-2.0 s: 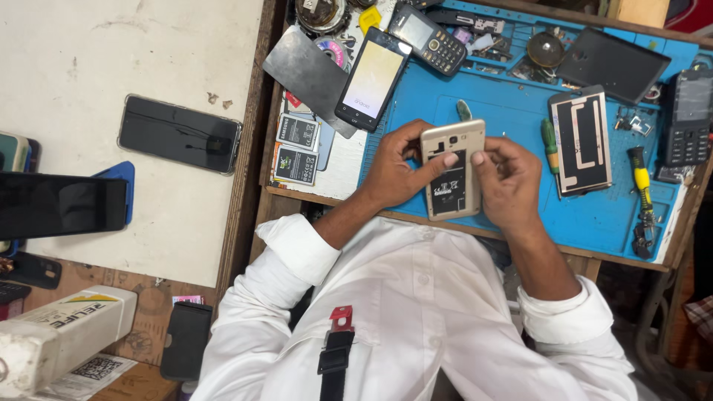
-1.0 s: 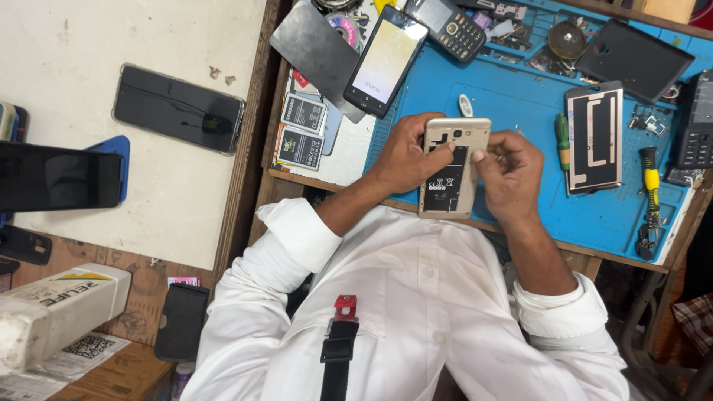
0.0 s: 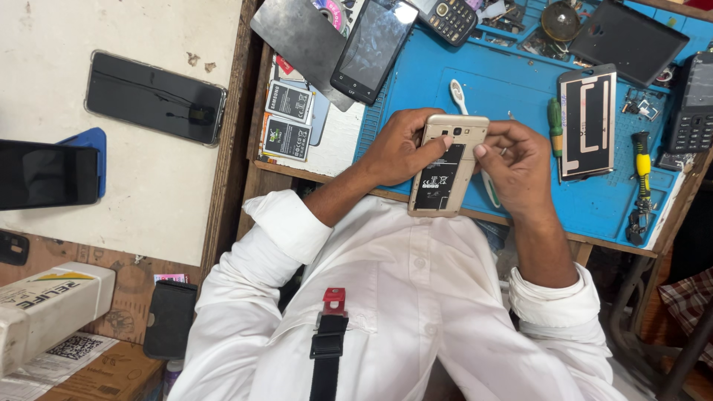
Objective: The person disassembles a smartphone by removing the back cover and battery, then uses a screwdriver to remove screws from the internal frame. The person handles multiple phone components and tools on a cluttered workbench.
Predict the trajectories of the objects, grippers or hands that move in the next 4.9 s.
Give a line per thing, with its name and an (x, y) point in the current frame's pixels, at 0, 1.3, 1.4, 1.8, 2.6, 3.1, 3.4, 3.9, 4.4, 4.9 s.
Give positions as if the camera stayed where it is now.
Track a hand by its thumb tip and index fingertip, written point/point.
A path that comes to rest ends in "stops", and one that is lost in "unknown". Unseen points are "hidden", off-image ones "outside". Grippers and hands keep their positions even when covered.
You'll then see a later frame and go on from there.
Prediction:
gold smartphone body: (447, 165) (436, 153) (437, 154) (441, 162) (410, 151) (428, 155) (437, 174) (442, 150) (451, 147) (454, 147)
gold-framed phone display panel: (587, 123) (587, 123) (587, 123) (587, 123) (587, 123) (587, 123) (596, 128) (639, 150) (555, 107) (518, 157)
white and green toothbrush: (472, 143) (472, 143) (472, 143) (472, 143) (576, 126) (649, 123) (629, 145) stops
left hand: (448, 141)/(455, 132) (452, 131)/(445, 119) (449, 133)/(445, 121) (459, 148)/(444, 138) (405, 132)/(429, 70) (429, 113)/(470, 88) (454, 152)/(469, 142) (445, 133)/(449, 114) (444, 136)/(451, 113) (451, 140)/(456, 106)
right hand: (476, 144)/(475, 130) (465, 160)/(469, 133) (462, 159)/(466, 134) (467, 150)/(475, 150) (555, 161)/(573, 141) (605, 149)/(642, 126) (577, 152)/(637, 114) (663, 146)/(673, 141) (543, 130)/(572, 107) (500, 141)/(516, 141)

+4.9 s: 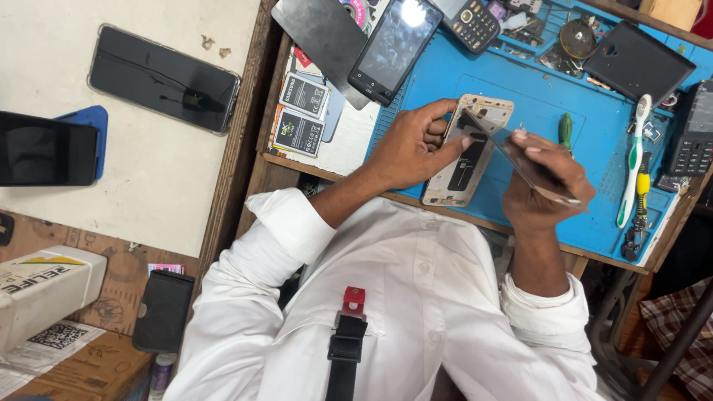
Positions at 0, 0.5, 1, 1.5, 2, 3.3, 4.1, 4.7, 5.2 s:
gold smartphone body: (467, 150) (465, 153) (465, 153) (465, 154) (465, 154) (485, 133) (493, 136) stops
gold-framed phone display panel: (528, 165) (516, 171) (527, 176) (527, 175) (528, 176) (504, 198) (509, 206) (511, 210) (510, 212)
left hand: (465, 142)/(472, 108) (466, 132)/(469, 127) (468, 132)/(465, 135) (466, 133)/(466, 133) (466, 131)/(468, 131) (477, 139)/(481, 116) (476, 146)/(490, 118) (479, 148)/(495, 120) (478, 152)/(494, 123)
right hand: (516, 148)/(533, 149) (500, 160)/(524, 160) (512, 174)/(538, 164) (511, 174)/(536, 164) (509, 178)/(538, 163) (501, 197)/(525, 199) (516, 209)/(534, 209) (524, 211)/(537, 213) (527, 216)/(538, 218)

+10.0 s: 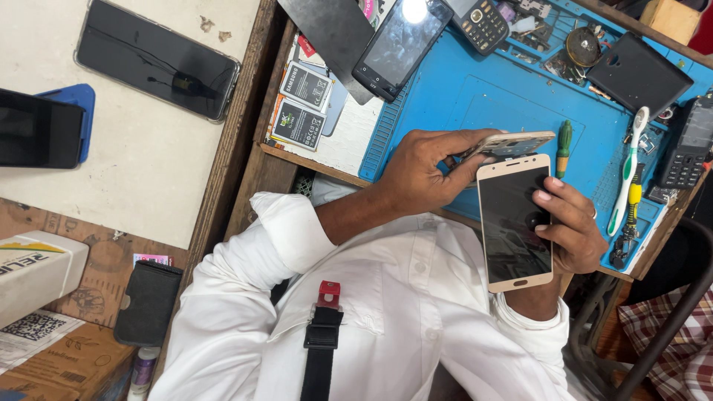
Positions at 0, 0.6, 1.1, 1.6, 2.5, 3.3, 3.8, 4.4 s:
left hand: (483, 162)/(501, 131) (484, 165)/(503, 132) (487, 164)/(505, 134) (488, 167)/(508, 135) (489, 170)/(510, 137) (489, 168)/(511, 139) (486, 172)/(508, 144) (485, 172)/(506, 143)

